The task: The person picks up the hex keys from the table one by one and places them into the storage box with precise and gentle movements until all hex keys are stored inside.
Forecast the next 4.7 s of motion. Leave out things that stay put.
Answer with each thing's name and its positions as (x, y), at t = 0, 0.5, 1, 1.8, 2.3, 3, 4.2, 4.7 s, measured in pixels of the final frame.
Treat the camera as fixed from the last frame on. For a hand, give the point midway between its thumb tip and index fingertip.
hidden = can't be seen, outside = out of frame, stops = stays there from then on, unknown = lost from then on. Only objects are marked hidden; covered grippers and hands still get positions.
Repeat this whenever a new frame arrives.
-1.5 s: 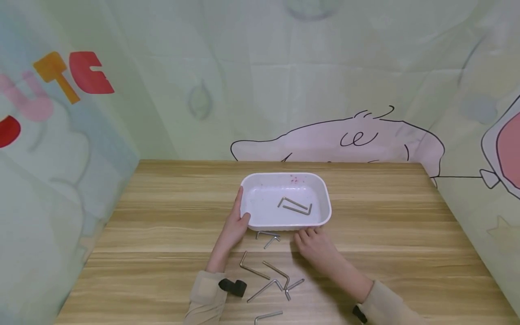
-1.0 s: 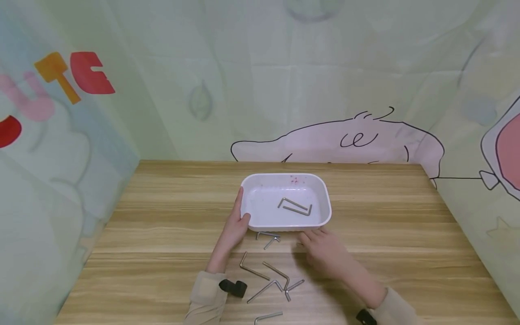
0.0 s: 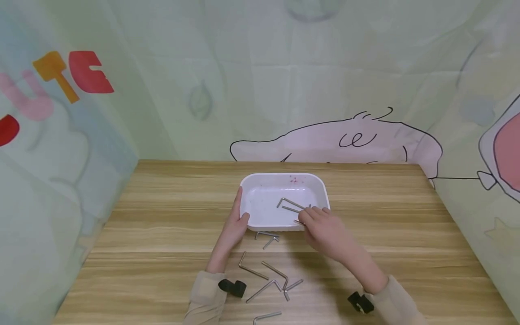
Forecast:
medium steel hex key: (299, 223) (297, 213) (293, 210) (287, 210) (285, 211) hidden hidden hidden
right hand: (295, 223) (293, 215) (287, 209) (279, 210) (275, 210) (275, 208) (274, 214) (273, 223)

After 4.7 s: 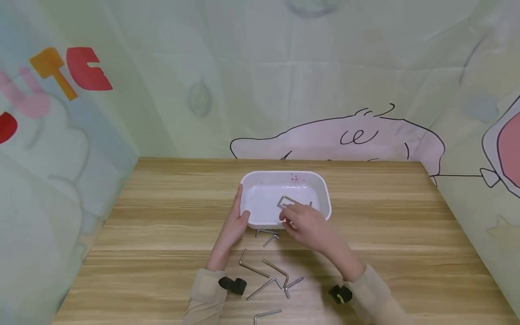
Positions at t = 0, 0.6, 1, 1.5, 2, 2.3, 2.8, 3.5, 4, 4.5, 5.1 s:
slim silver hex key: (266, 232) (266, 232) (266, 232) (266, 232) (265, 232) (264, 232) (266, 235) (266, 238) (270, 238) (274, 222) (274, 210)
right hand: (273, 221) (270, 232) (265, 238) (262, 237) (262, 238) (264, 236) (267, 237) (268, 239) (270, 239) (276, 226) (275, 212)

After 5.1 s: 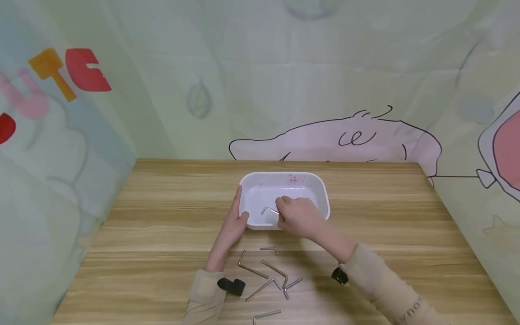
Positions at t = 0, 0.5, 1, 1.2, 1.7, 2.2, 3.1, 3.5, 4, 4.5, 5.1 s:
slim silver hex key: (273, 211) (270, 201) (267, 198) (266, 198) (266, 202) (266, 207) stops
right hand: (274, 213) (270, 203) (266, 199) (266, 199) (264, 202) (264, 200) (260, 203) (259, 205) (259, 209) (260, 216) (263, 226)

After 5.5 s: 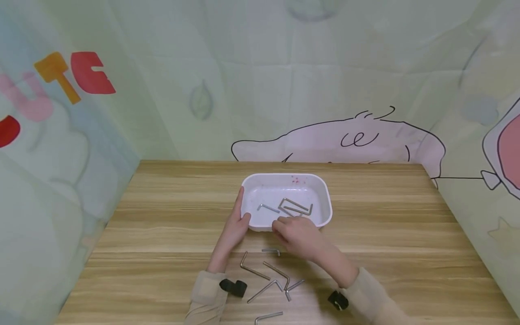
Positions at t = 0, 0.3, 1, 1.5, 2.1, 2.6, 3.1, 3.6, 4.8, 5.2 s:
short silver hex key: (271, 251) (271, 251) (271, 251) (267, 250) hidden hidden hidden hidden (290, 244) (286, 237)
right hand: (265, 233) (267, 240) (264, 248) (260, 248) (260, 246) (260, 246) (265, 246) (271, 246) (283, 244) (280, 238)

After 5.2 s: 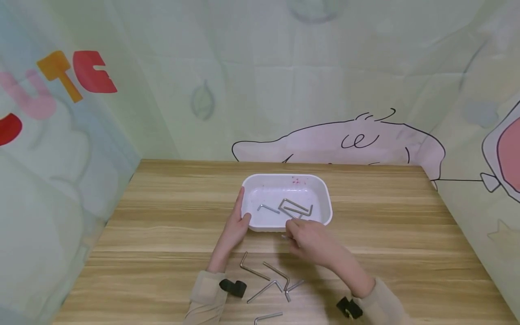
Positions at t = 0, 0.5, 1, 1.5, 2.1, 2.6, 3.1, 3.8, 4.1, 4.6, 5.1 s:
short silver hex key: (287, 237) (290, 231) (287, 222) (286, 215) (284, 215) (281, 216) stops
right hand: (281, 238) (282, 231) (282, 222) (281, 216) (276, 215) stops

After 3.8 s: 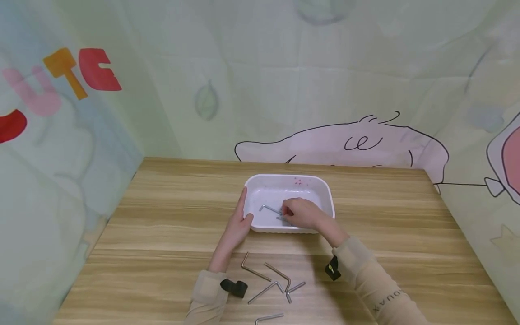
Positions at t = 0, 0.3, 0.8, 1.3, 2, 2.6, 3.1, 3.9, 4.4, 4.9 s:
right hand: (275, 215) (274, 214) (276, 212) (278, 214) (278, 219) (275, 232) (274, 247) (269, 270) stops

